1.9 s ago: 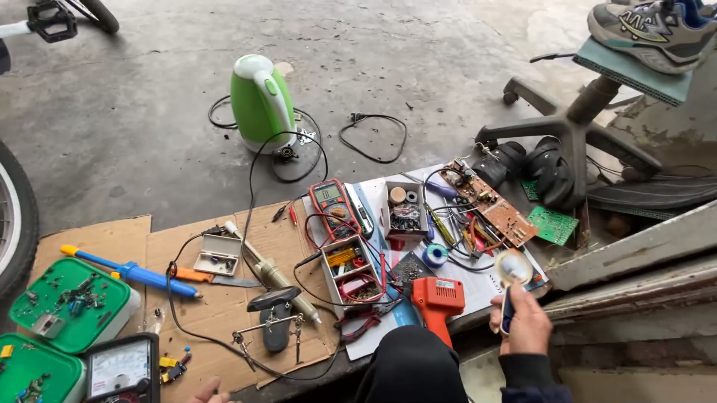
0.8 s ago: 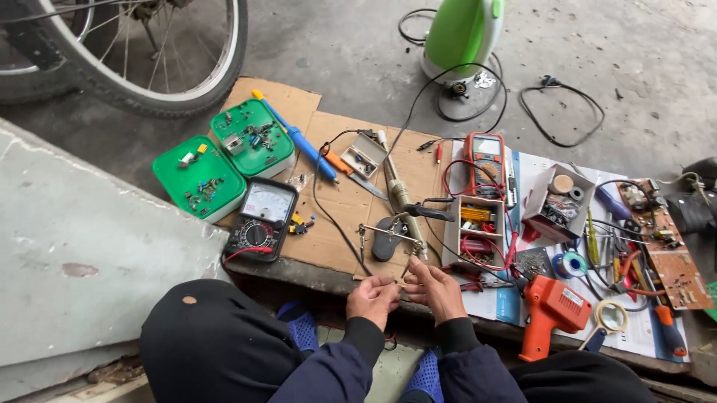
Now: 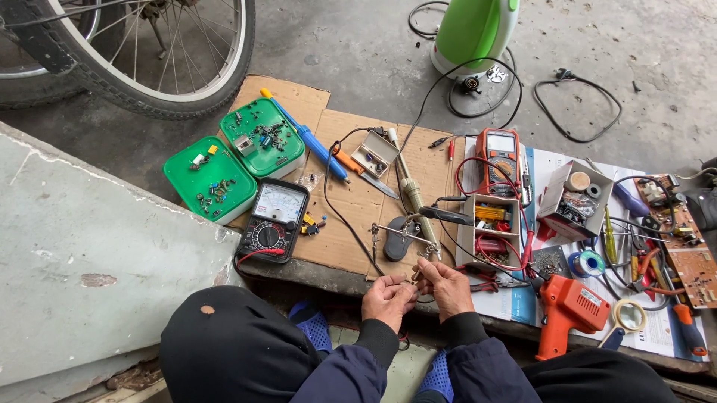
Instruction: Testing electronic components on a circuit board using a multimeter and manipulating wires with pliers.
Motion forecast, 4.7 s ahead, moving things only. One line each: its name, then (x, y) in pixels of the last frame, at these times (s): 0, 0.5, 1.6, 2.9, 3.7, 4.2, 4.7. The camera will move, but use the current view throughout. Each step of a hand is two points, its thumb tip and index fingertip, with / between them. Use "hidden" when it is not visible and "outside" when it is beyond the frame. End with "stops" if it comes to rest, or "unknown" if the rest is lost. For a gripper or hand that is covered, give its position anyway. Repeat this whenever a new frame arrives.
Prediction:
red probe of orange digital multimeter: (527, 249) (527, 249) (527, 249) (527, 249) (527, 249) (546, 231) (600, 350)
left hand: (409, 289)/(403, 279) (410, 289)/(403, 279) (409, 288)/(402, 276) (421, 311)/(422, 312) (437, 309)/(443, 321) unknown
right hand: (423, 262)/(418, 272) (423, 264)/(418, 274) (421, 265)/(416, 274) (455, 308)/(454, 301) (545, 258)/(549, 252) (547, 238)/(556, 231) (637, 321)/(599, 308)

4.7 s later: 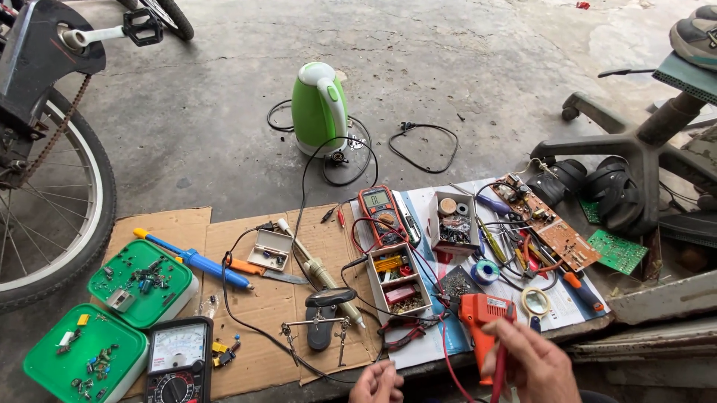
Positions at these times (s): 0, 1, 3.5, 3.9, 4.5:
red probe of orange digital multimeter: (500, 367) (465, 346) hidden hidden hidden
black probe of orange digital multimeter: (493, 360) (479, 341) (447, 271) stops
left hand: (389, 372)/(391, 366) (386, 307)/(374, 292) outside outside outside
right hand: (508, 329)/(482, 327) (460, 356)/(443, 356) unknown

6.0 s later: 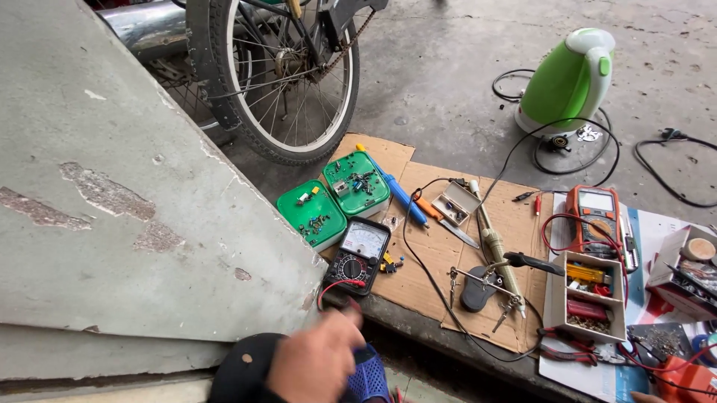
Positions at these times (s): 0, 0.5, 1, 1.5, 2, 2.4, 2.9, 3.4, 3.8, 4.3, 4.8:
red probe of black analog multimeter: hidden hidden (492, 381) outside (532, 380) (503, 377) (501, 374) (498, 377) stops
black probe of black analog multimeter: hidden hidden (483, 354) (511, 388) (456, 345) (452, 356) (466, 353) (471, 356) stops

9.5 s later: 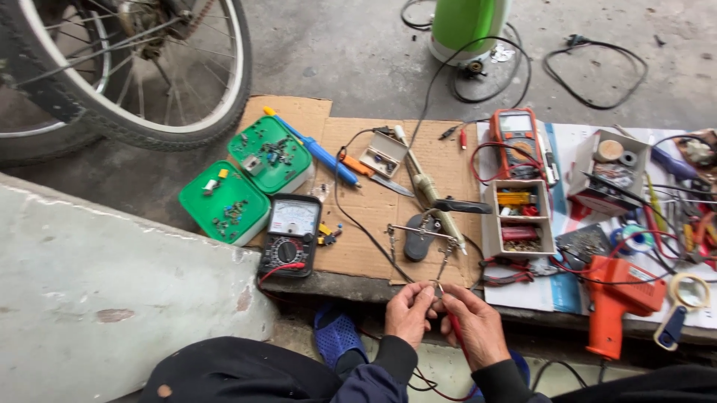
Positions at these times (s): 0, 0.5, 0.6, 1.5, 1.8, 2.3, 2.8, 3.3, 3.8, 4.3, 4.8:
red probe of black analog multimeter: (454, 322) (457, 320) (457, 321) (455, 302) (450, 301) (447, 301) (455, 324) (456, 325) (455, 324) (454, 325) (464, 318)
black probe of black analog multimeter: (429, 309) (426, 322) (428, 323) (435, 326) (434, 326) (436, 327) (434, 328) (435, 329) (434, 328) (433, 328) (430, 323)
right hand: (450, 299)/(444, 288) (454, 296)/(449, 290) (454, 295)/(449, 289) (456, 301)/(450, 292) (449, 300)/(446, 291) (448, 298)/(446, 291) (445, 296)/(445, 298) (446, 296)/(447, 298) (447, 297)/(448, 299) (447, 299)/(448, 303) (458, 295)/(458, 290)

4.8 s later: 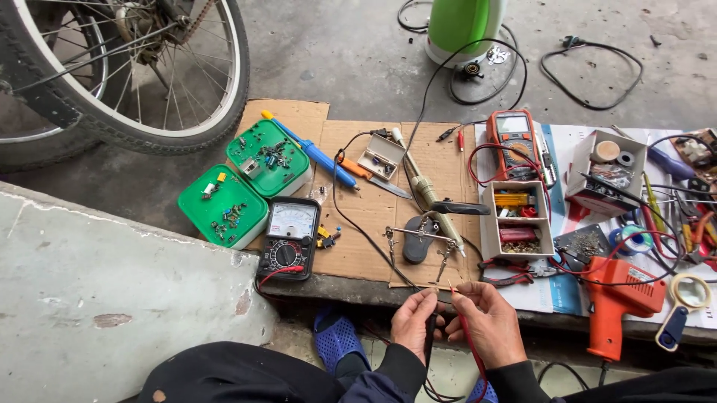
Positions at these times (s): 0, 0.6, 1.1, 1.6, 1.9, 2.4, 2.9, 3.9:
right hand: (457, 298)/(458, 293) (450, 300)/(444, 289) (449, 301)/(443, 291) (449, 302)/(442, 291) (449, 302)/(442, 292) (449, 302)/(443, 292) (453, 302)/(448, 291) (446, 301)/(441, 289)

